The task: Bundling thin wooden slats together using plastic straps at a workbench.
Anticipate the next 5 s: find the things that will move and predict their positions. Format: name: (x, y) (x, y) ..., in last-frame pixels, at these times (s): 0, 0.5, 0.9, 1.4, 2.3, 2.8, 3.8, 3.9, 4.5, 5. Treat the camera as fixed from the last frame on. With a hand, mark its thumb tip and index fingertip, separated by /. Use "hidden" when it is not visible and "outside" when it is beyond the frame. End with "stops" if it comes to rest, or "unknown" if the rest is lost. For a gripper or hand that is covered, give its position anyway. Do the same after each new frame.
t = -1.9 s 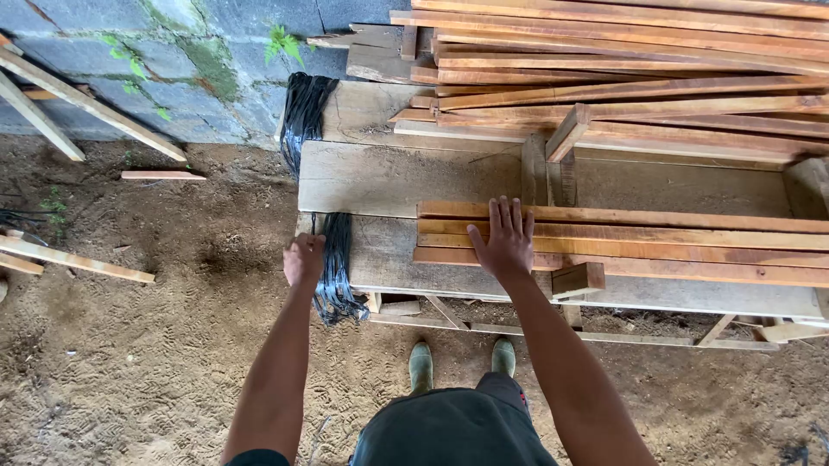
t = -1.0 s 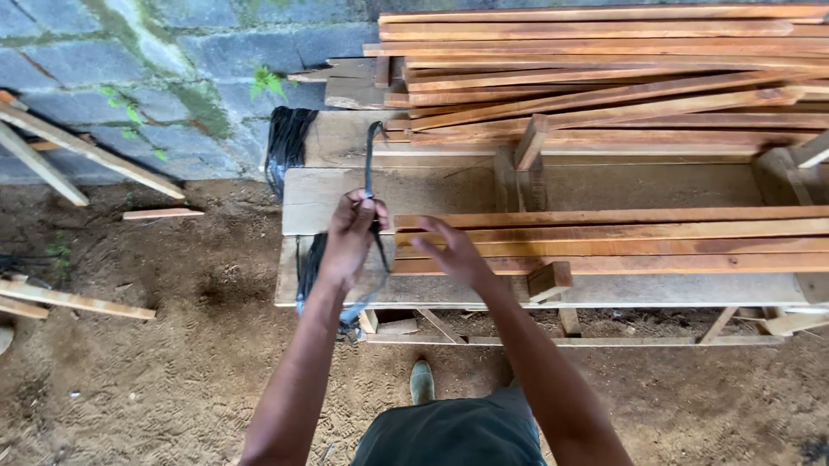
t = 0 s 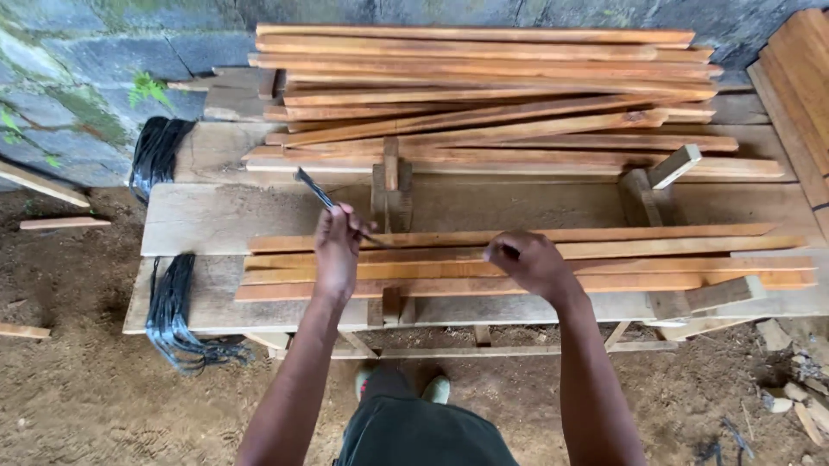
black plastic strap: (389, 245) (416, 227) (481, 189) (514, 205) (521, 219) (525, 218) (476, 200) (472, 203) (461, 222) (467, 209)
left hand: (332, 206)/(347, 210) (396, 197)/(403, 193) (408, 197)/(404, 194) (492, 305)/(484, 239) (493, 272)/(480, 234) (473, 241)/(447, 239) (463, 321)/(465, 315) (451, 316)/(458, 304) (461, 292)/(455, 285) (461, 293)/(455, 287)
right hand: (488, 259)/(490, 257) (481, 262)/(474, 253) (530, 219)/(530, 220) (521, 229)/(529, 237) (523, 228)/(529, 237) (525, 226)/(530, 236) (475, 211)/(481, 190) (471, 215)/(478, 198) (456, 235)/(456, 242) (454, 232)/(470, 242)

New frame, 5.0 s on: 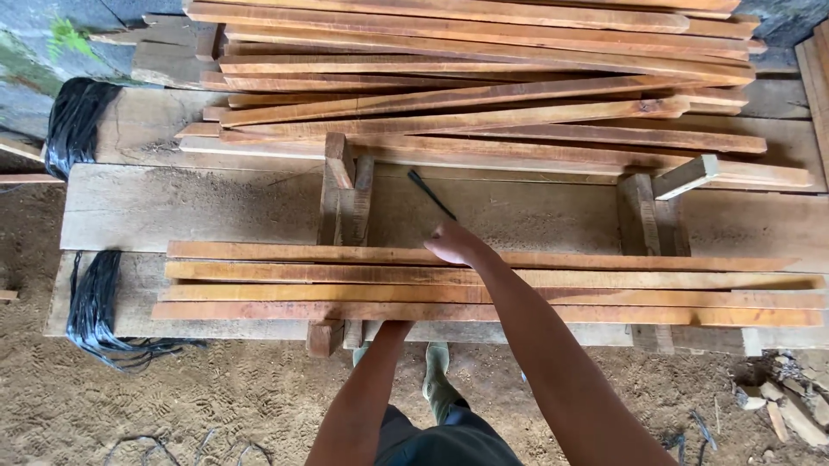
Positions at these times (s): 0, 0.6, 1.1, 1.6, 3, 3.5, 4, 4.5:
black plastic strap: (447, 214) (447, 245) (445, 304) (438, 318) (393, 258) (393, 256) (398, 244) (394, 245)
left hand: (430, 304)/(426, 296) (425, 324)/(431, 317) (397, 366)/(406, 357) (367, 407)/(380, 404) (366, 274)/(376, 260) (382, 278)/(386, 274) (400, 242)/(399, 244) (394, 236)/(393, 237)
right hand: (426, 242)/(442, 256) (445, 244)/(452, 253) (481, 282)/(489, 272) (464, 289)/(454, 301) (393, 229)/(382, 221) (405, 186)/(425, 177) (406, 227)/(409, 224) (407, 241)/(405, 234)

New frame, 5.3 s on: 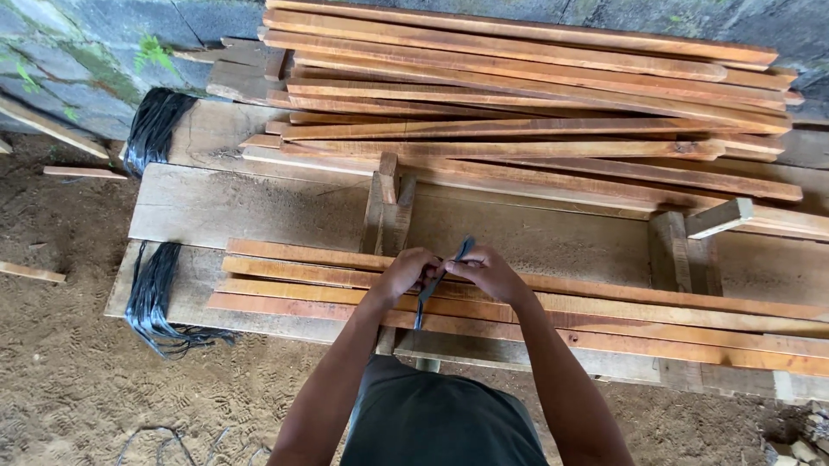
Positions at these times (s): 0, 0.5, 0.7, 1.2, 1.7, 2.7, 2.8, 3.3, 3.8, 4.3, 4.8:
black plastic strap: (431, 281) (437, 278) (439, 273) (436, 262) (437, 262) (439, 267) (438, 268) (441, 255) (432, 262) (424, 267) (416, 268)
left hand: (431, 255)/(437, 265) (443, 251)/(448, 261) (443, 244)/(446, 246) (435, 234)/(442, 245) (446, 251)/(447, 247) (445, 242)/(437, 267) (445, 240)/(428, 268) (425, 235)/(424, 261) (418, 232)/(421, 243) (407, 236)/(411, 250) (398, 229)/(407, 247)
right hand: (451, 264)/(449, 274) (454, 257)/(442, 249) (455, 258)/(440, 251) (455, 249)/(453, 245) (455, 235)/(449, 247) (452, 249)/(455, 255) (452, 252)/(455, 257) (461, 222)/(464, 232) (440, 225)/(441, 229) (430, 228)/(423, 241) (432, 211)/(422, 225)

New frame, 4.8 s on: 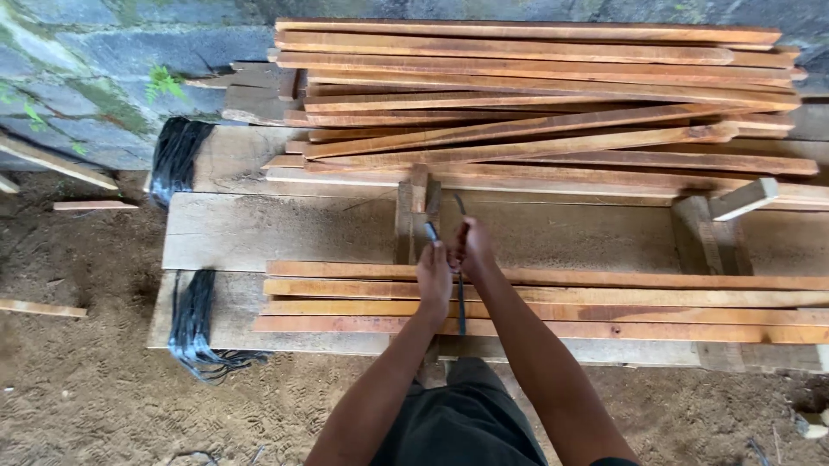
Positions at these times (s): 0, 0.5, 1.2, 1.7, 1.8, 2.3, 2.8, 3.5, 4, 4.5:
bundle of thin wooden slats: (553, 303) (553, 303) (551, 308) (558, 321) (557, 321) (554, 312) stops
left hand: (440, 238)/(450, 255) (446, 261)/(452, 274) (447, 264)/(455, 281) (447, 269)/(457, 289) (446, 271)/(457, 291) (447, 269)/(455, 291) (446, 269)/(453, 290) (458, 268)/(464, 292) (447, 266)/(456, 290) (451, 264)/(455, 284)
right hand: (467, 216)/(459, 232) (460, 232)/(465, 237) (457, 226)/(460, 230) (450, 253)/(458, 261) (451, 252)/(456, 253) (451, 237)/(449, 240) (443, 231)/(445, 246) (469, 223)/(461, 240) (449, 245)/(454, 250) (455, 225)/(453, 242)

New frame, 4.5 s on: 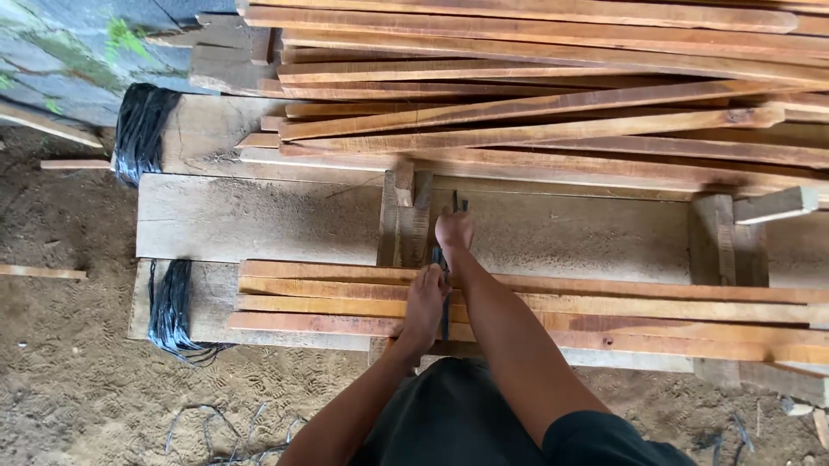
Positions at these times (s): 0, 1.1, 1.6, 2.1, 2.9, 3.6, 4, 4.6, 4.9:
black plastic strap: (443, 274) (448, 277) (449, 279) (455, 277) (446, 284) (444, 282) (444, 279) (455, 280) (458, 283)
left hand: (435, 265)/(438, 288) (445, 270)/(444, 291) (445, 273)/(445, 298) (447, 266)/(452, 292) (427, 228)/(419, 242) (431, 256)/(440, 258) (437, 262)/(435, 269) (451, 254)/(450, 266) (459, 263)/(460, 259)
right hand: (448, 209)/(446, 226) (448, 218)/(448, 224) (452, 218)/(452, 227) (455, 212)/(450, 231) (478, 266)/(462, 274) (439, 291)/(451, 295) (442, 290)/(449, 287) (457, 288)/(456, 297) (486, 263)/(482, 295)

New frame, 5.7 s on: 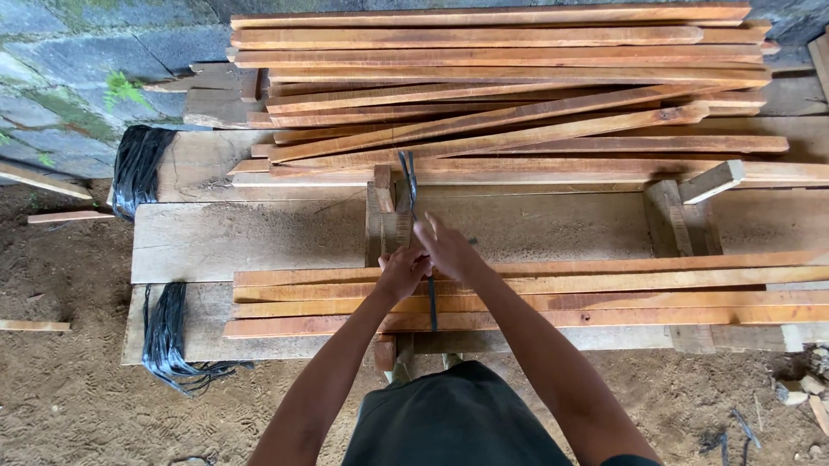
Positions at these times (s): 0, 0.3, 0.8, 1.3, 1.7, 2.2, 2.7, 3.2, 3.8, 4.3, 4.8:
left hand: (429, 258)/(430, 263) (430, 259)/(428, 264) (428, 264)/(426, 262) (424, 272)/(417, 256) (424, 270)/(414, 254) (423, 265)/(414, 254) (421, 259)/(415, 239) (418, 264)/(418, 256) (430, 271)/(424, 270) (427, 268)/(415, 271) (417, 275)/(409, 271)
right hand: (418, 228)/(425, 214) (432, 276)/(431, 259) (436, 271)/(429, 263) (432, 275)/(432, 270) (435, 270)/(430, 264) (436, 265)/(433, 266) (436, 263)/(429, 263) (426, 264)/(427, 265) (427, 263)/(429, 264) (426, 262)/(427, 262) (432, 259)/(430, 257)

